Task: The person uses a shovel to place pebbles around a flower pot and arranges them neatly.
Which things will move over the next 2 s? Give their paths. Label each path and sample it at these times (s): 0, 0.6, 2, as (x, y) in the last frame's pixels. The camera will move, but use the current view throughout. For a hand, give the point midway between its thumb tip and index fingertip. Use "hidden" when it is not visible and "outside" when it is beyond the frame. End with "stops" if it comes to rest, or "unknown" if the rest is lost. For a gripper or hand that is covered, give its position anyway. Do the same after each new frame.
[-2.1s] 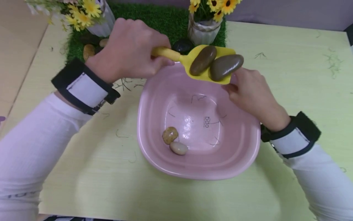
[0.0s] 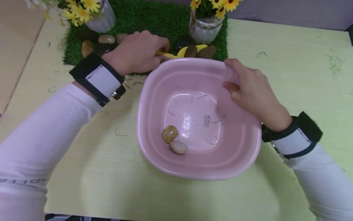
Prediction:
yellow plastic shovel: (181, 54) (181, 55) (194, 56)
left hand: (168, 56) (168, 61) (175, 59)

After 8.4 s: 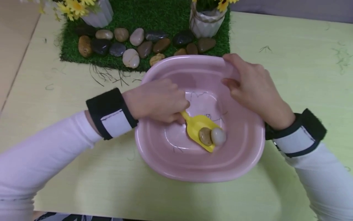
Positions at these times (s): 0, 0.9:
yellow plastic shovel: (193, 124) (203, 114)
tan speckled pebble: (205, 136) (217, 123)
off-white oval pebble: (218, 136) (236, 125)
left hand: (185, 118) (188, 110)

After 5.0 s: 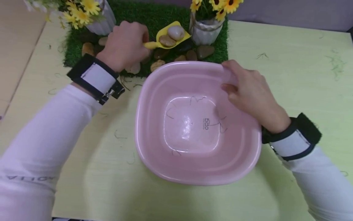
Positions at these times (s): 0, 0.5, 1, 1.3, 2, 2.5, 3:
yellow plastic shovel: hidden (153, 43) (152, 40) (152, 37) (156, 34) (157, 31) (150, 22)
tan speckled pebble: hidden (161, 42) (160, 40) (160, 39) (165, 38) (168, 42) (168, 42)
off-white oval pebble: hidden (168, 34) (166, 32) (173, 33) (177, 33) stops

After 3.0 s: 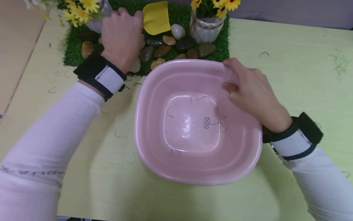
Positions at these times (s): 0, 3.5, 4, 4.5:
yellow plastic shovel: (150, 20) (43, 44) stops
left hand: (138, 16) (40, 63) stops

